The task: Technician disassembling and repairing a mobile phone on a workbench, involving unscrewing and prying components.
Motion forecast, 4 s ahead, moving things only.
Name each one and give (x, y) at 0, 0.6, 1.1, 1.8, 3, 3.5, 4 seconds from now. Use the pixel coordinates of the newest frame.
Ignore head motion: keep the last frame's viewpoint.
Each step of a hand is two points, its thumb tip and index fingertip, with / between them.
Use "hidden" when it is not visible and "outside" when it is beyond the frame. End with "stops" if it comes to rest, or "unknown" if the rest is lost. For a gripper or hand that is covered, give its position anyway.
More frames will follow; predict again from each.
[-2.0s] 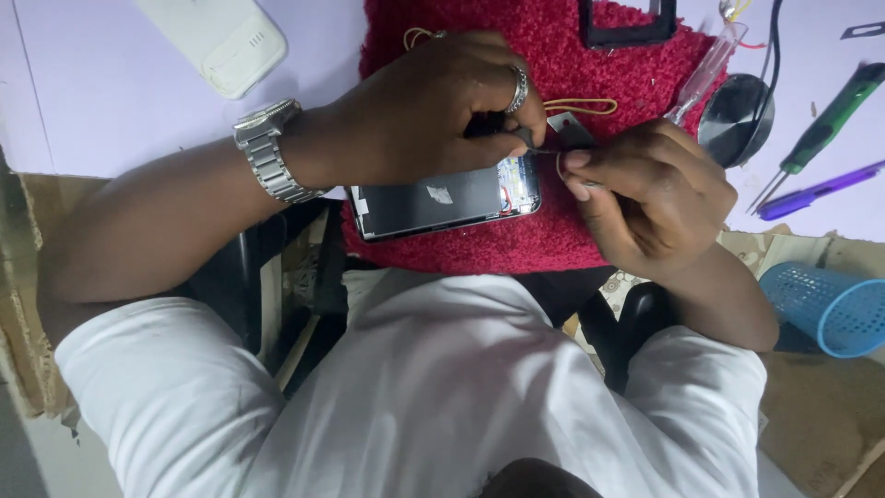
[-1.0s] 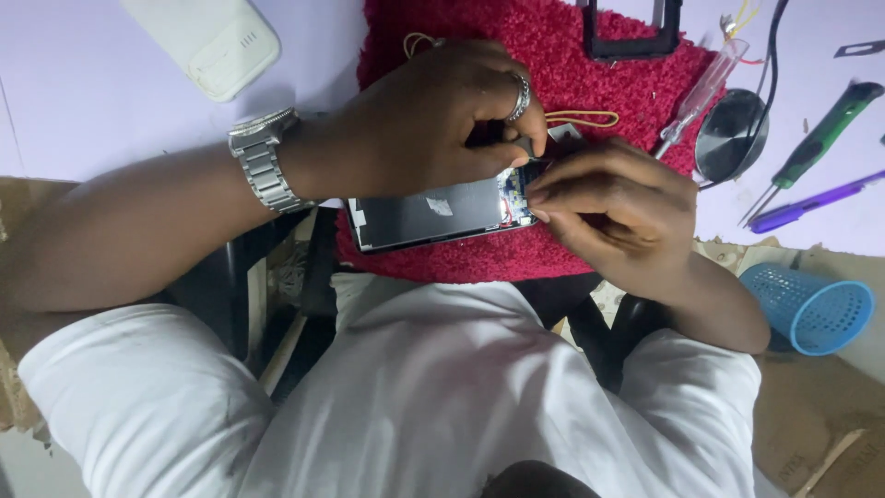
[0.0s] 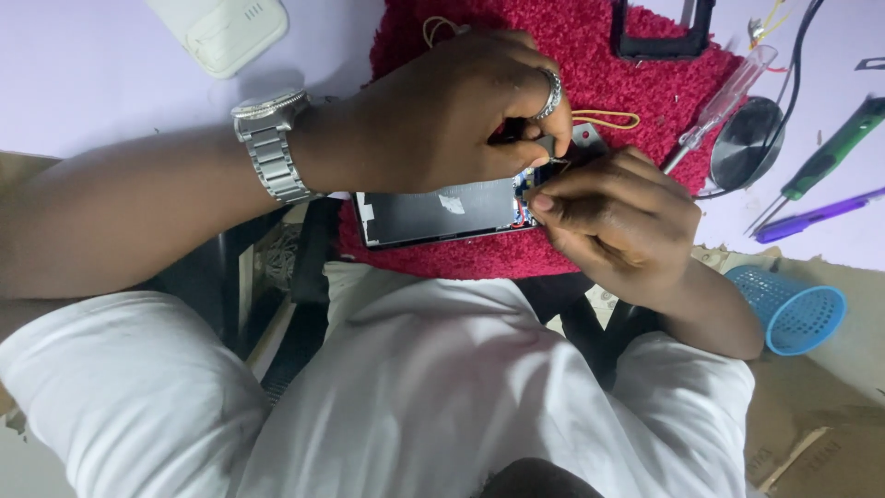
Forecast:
right hand: (537, 210)/(547, 216) (552, 212)/(531, 195) (548, 202)/(543, 189) (543, 201)/(542, 190) (537, 204)/(532, 193) (550, 196)/(531, 189) (544, 196)/(532, 187)

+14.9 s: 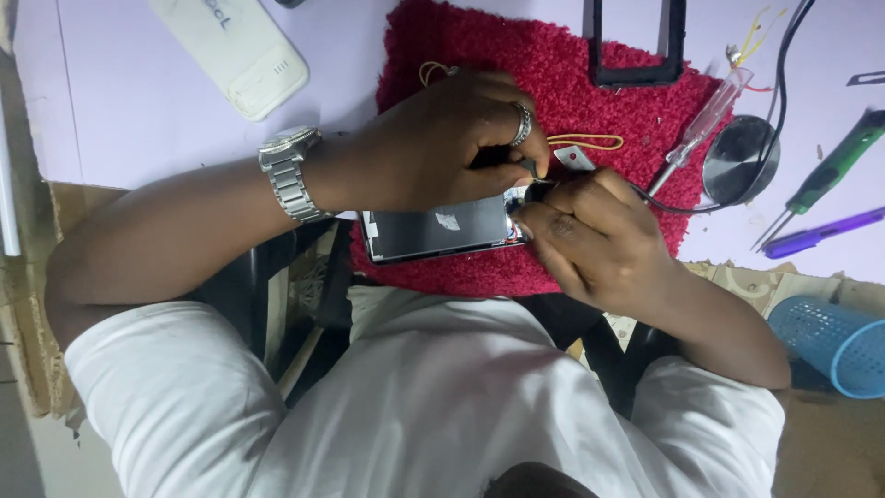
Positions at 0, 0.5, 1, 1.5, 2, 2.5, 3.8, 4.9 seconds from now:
thin wire with metal blade tip: (546, 181) (559, 199) (559, 201) (563, 214) (556, 188) (551, 183) stops
right hand: (533, 222)/(516, 211) (601, 187)/(590, 160) (609, 198)/(601, 179) (608, 210)/(583, 164) (551, 239)/(549, 224) (530, 226)/(531, 215) (524, 220)/(529, 206) (524, 221)/(527, 212)

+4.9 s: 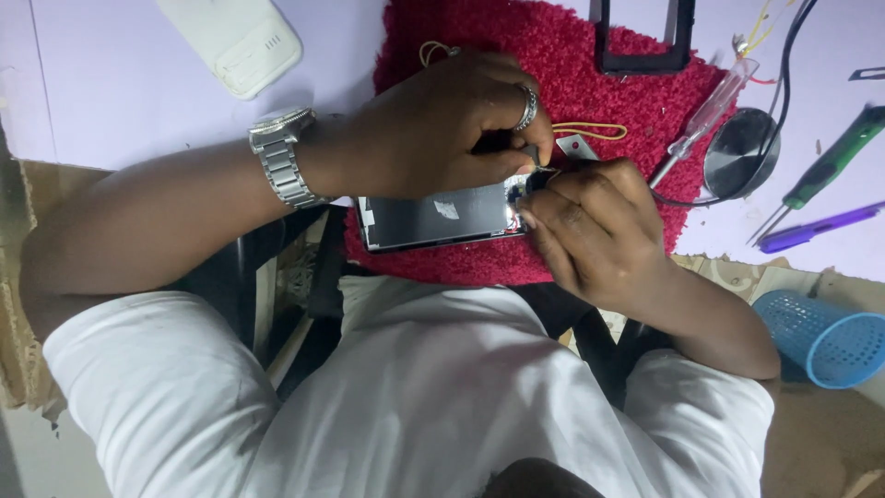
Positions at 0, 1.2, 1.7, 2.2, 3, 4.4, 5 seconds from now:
opened black power bank: (445, 210) (445, 211) (446, 210) (450, 210) (491, 200) (442, 154) (441, 138)
thin wire with metal blade tip: (553, 172) (553, 172) (557, 174) (563, 187) (723, 112) (636, 177) (591, 146)
left hand: (532, 165)/(537, 159) (532, 162)/(537, 158) (533, 165)/(538, 159) (533, 163)/(539, 161) (507, 251)/(531, 109) (382, 106)/(494, 108) (419, 104)/outside
right hand: (527, 211)/(530, 201) (527, 210)/(527, 201) (541, 212)/(541, 204) (622, 186)/(612, 182) outside/(841, 122) (679, 211)/(661, 194) (546, 200)/(553, 186)

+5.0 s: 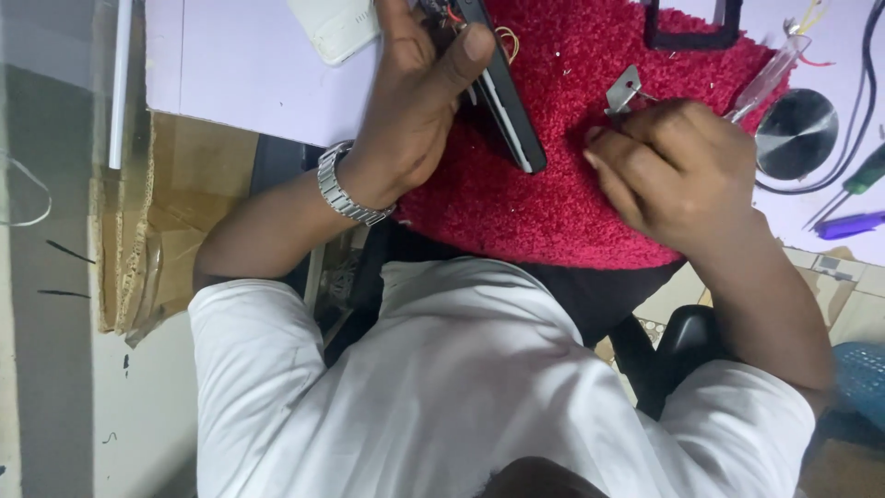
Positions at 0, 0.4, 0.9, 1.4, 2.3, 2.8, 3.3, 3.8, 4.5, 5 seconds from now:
opened black power bank: (495, 83) (518, 67) (542, 73) (545, 54) (543, 53) (542, 51) (543, 52) (541, 52) (477, 156) (497, 172)
thin wire with metal blade tip: (636, 94) (628, 88) (630, 83) (628, 78) (628, 81) (627, 83) (630, 87) (630, 86) (798, 92) hidden
long yellow rubber band: hidden hidden hidden (455, 5) outside outside outside outside (554, 27) (605, 112)
left hand: (479, 44)/outside (498, 43)/outside (519, 82)/outside (534, 110)/outside (528, 98)/outside (523, 95)/outside (526, 95)/outside (523, 95)/outside (480, 127)/(507, 44) (476, 129)/(623, 97)
right hand: (590, 149)/(597, 137) (557, 178)/(594, 130) (562, 153)/(603, 127) (561, 180)/(605, 129) (566, 151)/(607, 138) (570, 152)/(613, 148) (584, 146)/(608, 125) (590, 141)/(611, 127) outside unknown

